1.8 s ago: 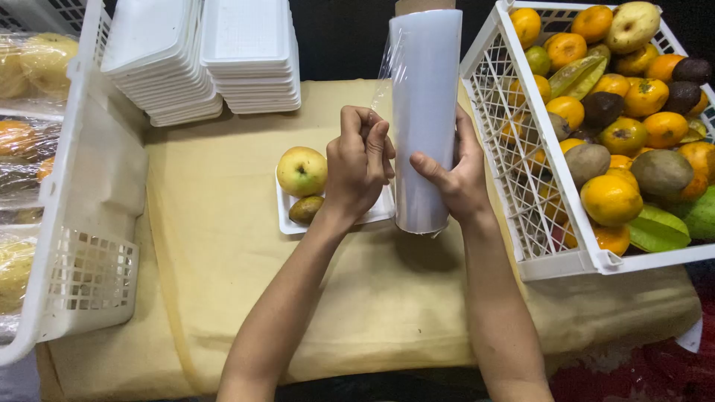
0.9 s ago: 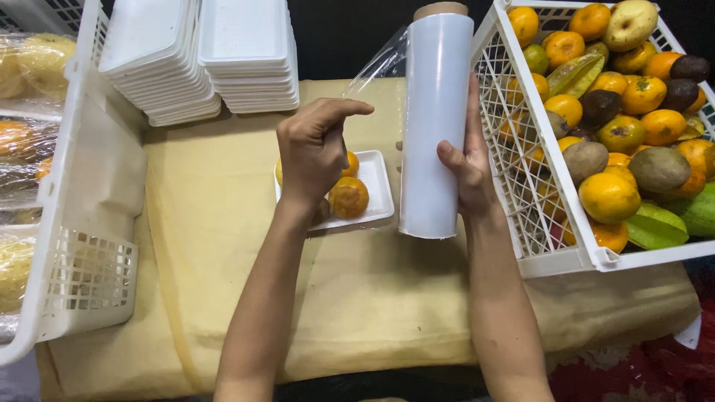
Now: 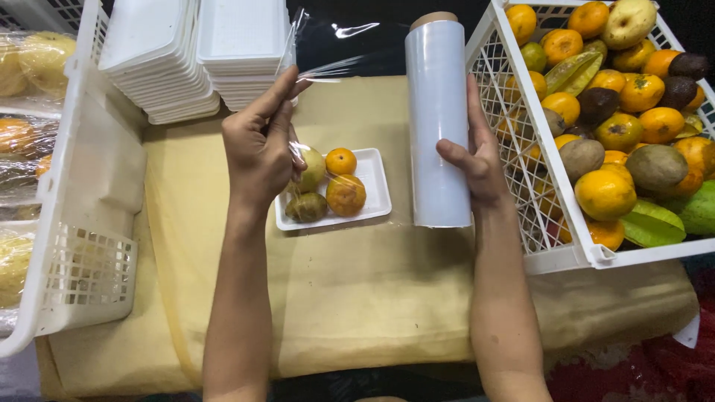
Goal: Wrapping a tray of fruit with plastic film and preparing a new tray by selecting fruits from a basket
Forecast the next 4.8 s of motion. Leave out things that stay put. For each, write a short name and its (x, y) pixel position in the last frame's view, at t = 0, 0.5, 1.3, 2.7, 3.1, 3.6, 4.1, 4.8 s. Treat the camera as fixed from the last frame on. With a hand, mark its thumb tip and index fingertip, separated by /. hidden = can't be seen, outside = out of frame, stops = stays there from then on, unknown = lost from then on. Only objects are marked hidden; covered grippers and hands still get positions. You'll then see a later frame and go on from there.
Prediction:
roll of plastic film: (438, 121) (427, 142) (413, 164) (439, 167) (435, 166) (434, 168) (430, 171) (419, 165)
left hand: (292, 103)/(295, 69) (247, 132)/(253, 98) (214, 148)/(218, 114) (186, 170)/(177, 134) (192, 179)/(189, 145) (227, 196)/(237, 169) (292, 191)/(257, 158) (292, 190)/(264, 171)
right hand: (443, 145)/(471, 76) (425, 145)/(442, 90) (418, 159)/(415, 124) (419, 166)/(427, 130) (421, 158)/(415, 130) (416, 164)/(412, 133) (408, 168)/(418, 117) (364, 184)/(380, 155)

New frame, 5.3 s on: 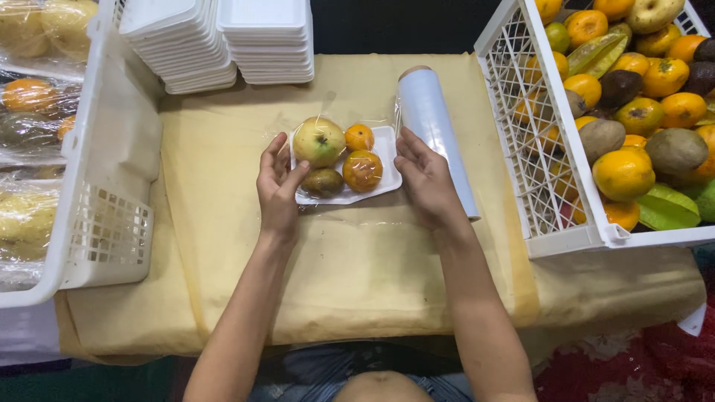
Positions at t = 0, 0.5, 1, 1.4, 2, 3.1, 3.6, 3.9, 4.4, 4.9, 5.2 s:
roll of plastic film: (437, 142) (437, 142) (437, 142) (437, 142) (437, 142) (414, 155) (369, 191) stops
white foam tray of fruit: (344, 163) (345, 163) (348, 159) (347, 164) (353, 160) (345, 132) (344, 123) (359, 127) (363, 120) (350, 119) (354, 115)
left hand: (306, 165)/(282, 135) (300, 151)/(284, 135) (319, 146)/(302, 122) (330, 143)/(289, 114) (324, 138)/(310, 120) (281, 96)/(280, 73) (274, 95)/(282, 78) (287, 101)/(298, 83) (284, 94)/(296, 74) (278, 93)/(256, 44) (250, 93)/(303, 61)
right hand: (399, 162)/(404, 130) (393, 166)/(401, 131) (390, 167)/(401, 130) (397, 166)/(405, 129) (410, 161)/(416, 125) (425, 150)/(426, 119) (493, 103)/(432, 89) (459, 77)/(388, 64) (423, 31)/(403, 33) (366, 90)/(374, 32) (378, 86)/(379, 54)

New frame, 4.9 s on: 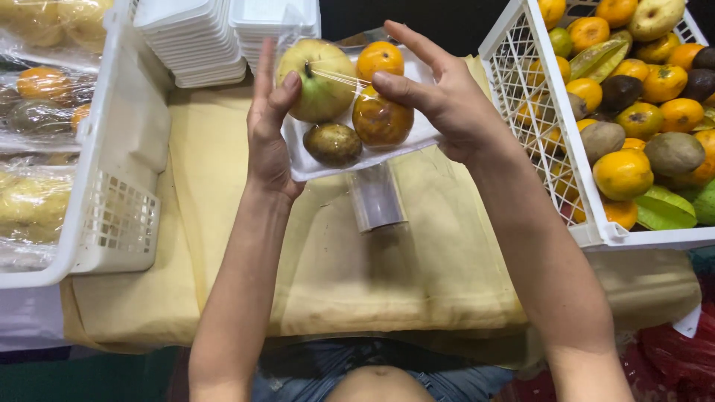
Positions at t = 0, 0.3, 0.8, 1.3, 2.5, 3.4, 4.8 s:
roll of plastic film: (374, 182) (374, 182) (374, 182) (374, 182) (314, 161) (238, 123) (260, 140)
white foam tray of fruit: (360, 109) (362, 105) (381, 109) (392, 111) (442, 157) (407, 155) (405, 159)
left hand: (295, 79)/(271, 34) (266, 80)/(316, 53) (290, 107)/(347, 81) (304, 113)/(358, 91) (315, 149)/(286, 110) (241, 114)/(205, 51) (262, 129)/(237, 88)
right hand: (379, 78)/(385, 26) (389, 77)/(389, 48) (425, 79)/(417, 52) (442, 85)/(427, 55) (476, 133)/(472, 105) (438, 137)/(430, 112) (322, 150)/(325, 148)

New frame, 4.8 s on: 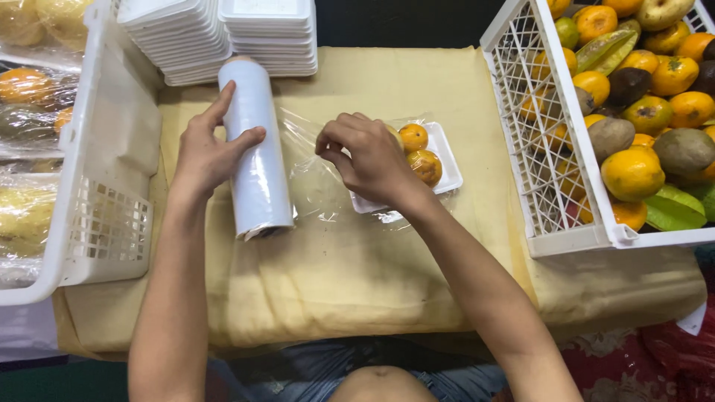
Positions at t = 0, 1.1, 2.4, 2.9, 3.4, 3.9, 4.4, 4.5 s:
roll of plastic film: (255, 147) (256, 132) (335, 104) (444, 97) (471, 114) (467, 123) (459, 114) (439, 105)
white foam tray of fruit: (409, 165) (409, 165) (409, 165) (409, 165) (401, 166) (398, 163) (386, 156) (366, 151)
left hand: (257, 131)/(230, 88) (256, 113)/(218, 60) (301, 25)/(302, 34) (387, 155)/(355, 114) (368, 163)/(332, 139) (374, 171)/(342, 140) (368, 162)/(337, 126) (334, 154)/(311, 119)
right hand: (321, 154)/(323, 152) (324, 167)/(315, 146) (294, 68)/(308, 19) (453, 80)/(433, 68) (482, 112)/(466, 111) (475, 119)/(463, 125) (476, 113)/(456, 110) (449, 105)/(427, 102)

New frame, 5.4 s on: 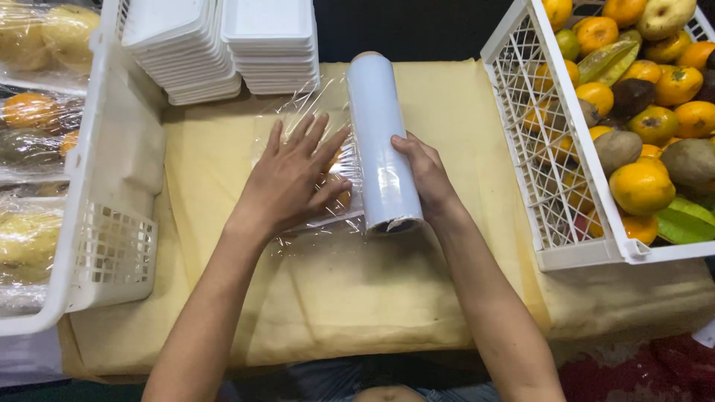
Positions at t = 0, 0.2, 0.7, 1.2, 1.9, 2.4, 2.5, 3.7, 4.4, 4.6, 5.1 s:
roll of plastic film: (383, 143) (398, 139) (434, 155) (435, 157) (447, 153) (449, 150) (447, 149) (453, 146) (452, 146) (451, 147) (446, 149)
left hand: (350, 185)/(349, 132) (347, 186)/(348, 142) (352, 193)/(354, 151) (395, 179)/(392, 151) (407, 177)/(407, 139) (407, 181)/(409, 143) (408, 181)/(410, 143) (405, 159)/(426, 152) (405, 160)/(422, 154) (405, 159)/(420, 152) (407, 158)/(418, 146)
right hand: (393, 140)/(382, 134) (393, 140)/(397, 112) (420, 156)/(442, 120) (434, 154)/(439, 117) (443, 148)/(446, 128) (449, 146)/(450, 123) (447, 147)/(454, 123) (436, 172)/(438, 164) (434, 171)/(436, 170) (434, 172)/(438, 171) (436, 168)/(442, 170)

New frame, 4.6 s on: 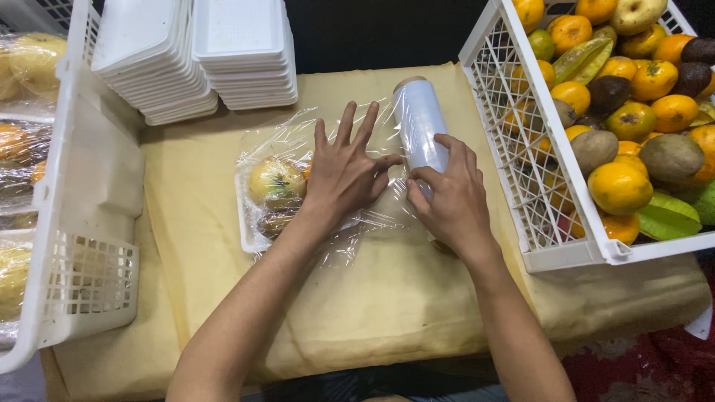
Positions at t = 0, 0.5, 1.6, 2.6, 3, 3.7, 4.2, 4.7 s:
left hand: (382, 171)/(397, 163) (384, 170)/(394, 157) (404, 210)/(403, 210) (386, 247)/(382, 246) (372, 254)/(362, 254) (401, 177)/(397, 177) (409, 146)/(410, 153) (395, 133)/(404, 145)
right hand: (411, 183)/(416, 181) (413, 179)/(419, 180) (425, 165)/(428, 134) (421, 165)/(425, 133) (421, 166)/(425, 133) (430, 161)/(431, 133) stops

